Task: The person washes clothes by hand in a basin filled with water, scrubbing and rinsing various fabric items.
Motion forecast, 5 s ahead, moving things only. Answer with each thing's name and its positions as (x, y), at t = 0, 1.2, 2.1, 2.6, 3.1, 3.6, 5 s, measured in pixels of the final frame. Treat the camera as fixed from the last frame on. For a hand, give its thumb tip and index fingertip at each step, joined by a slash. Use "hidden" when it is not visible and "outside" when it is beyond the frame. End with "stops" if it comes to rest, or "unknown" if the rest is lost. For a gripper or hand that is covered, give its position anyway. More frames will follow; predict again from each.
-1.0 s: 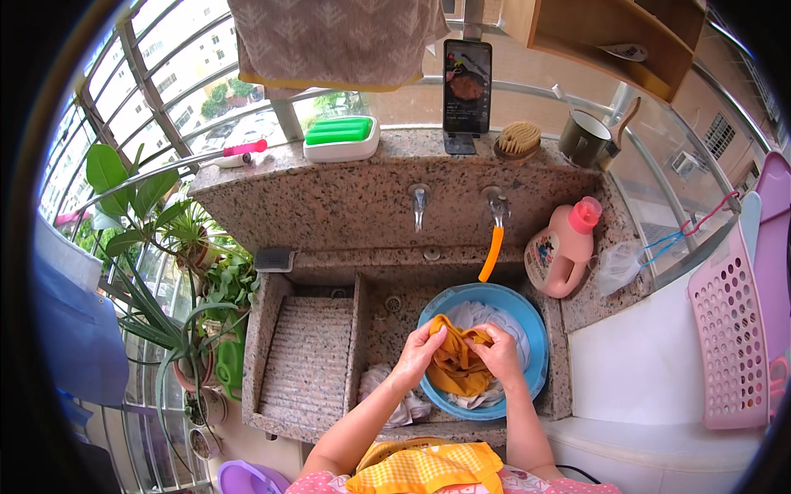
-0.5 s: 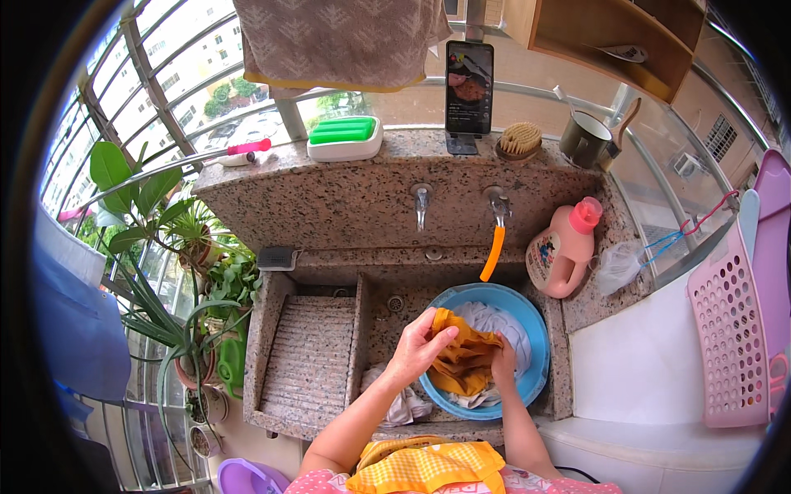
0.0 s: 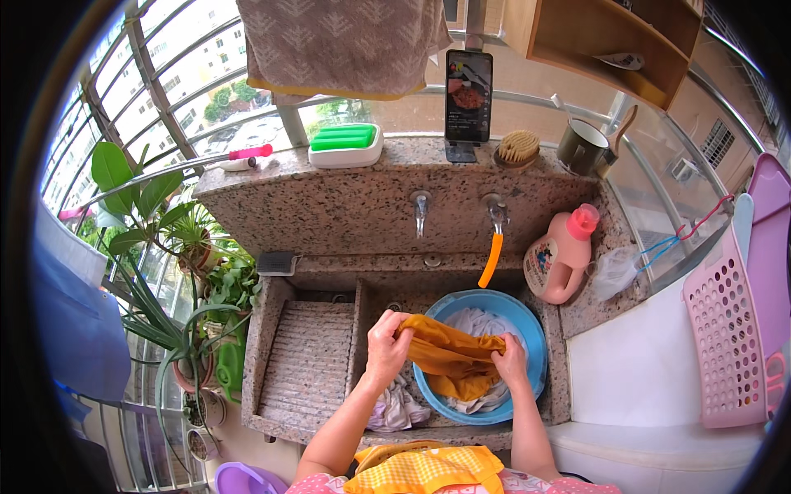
mustard yellow garment: (456, 359) (473, 362) (466, 372) (465, 375) (454, 370) (460, 377) (474, 351)
left hand: (410, 327)/(410, 322) (410, 362)/(418, 341) (433, 343)/(443, 341) (431, 347)/(441, 345) (427, 331)/(447, 331) (433, 352)/(449, 355) (452, 343)/(474, 338)
right hand: (497, 350)/(501, 340) (527, 335)/(518, 330) (428, 371)/(427, 367) (420, 365)/(426, 364) (433, 356)/(445, 329) (413, 381)/(418, 373) (493, 347)/(471, 338)

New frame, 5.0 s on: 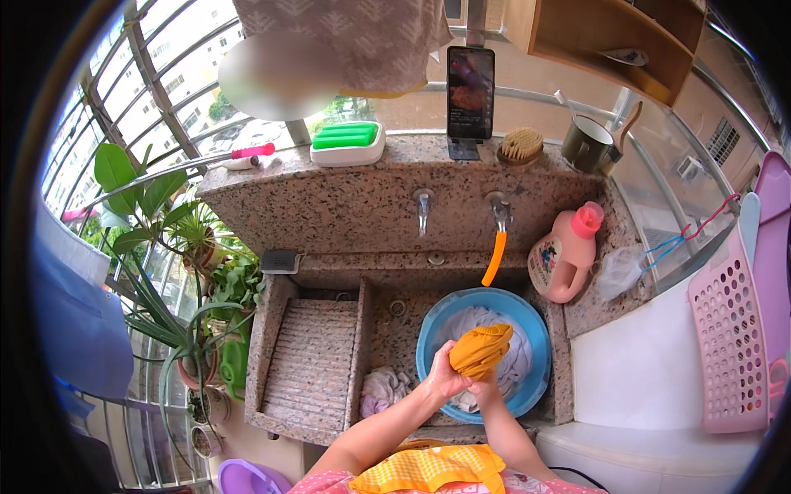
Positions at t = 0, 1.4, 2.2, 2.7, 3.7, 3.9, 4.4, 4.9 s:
mustard yellow garment: (478, 350) (469, 356) (458, 354) (459, 353) (477, 340) (478, 352) (459, 356) (427, 347)
left hand: (456, 341)/(479, 336) (471, 342)/(461, 334) (476, 405)/(480, 401) (461, 393)/(471, 388) (462, 351)/(464, 336) (485, 386)/(492, 383) (468, 405)/(476, 404) (404, 353)/(393, 339)
right hand: (498, 345)/(476, 336) (483, 338)/(463, 334) (452, 350)/(449, 347) (457, 335)/(463, 331) (500, 317)/(488, 317) (479, 321)/(467, 327) (452, 338)/(452, 337) (454, 325)/(445, 321)

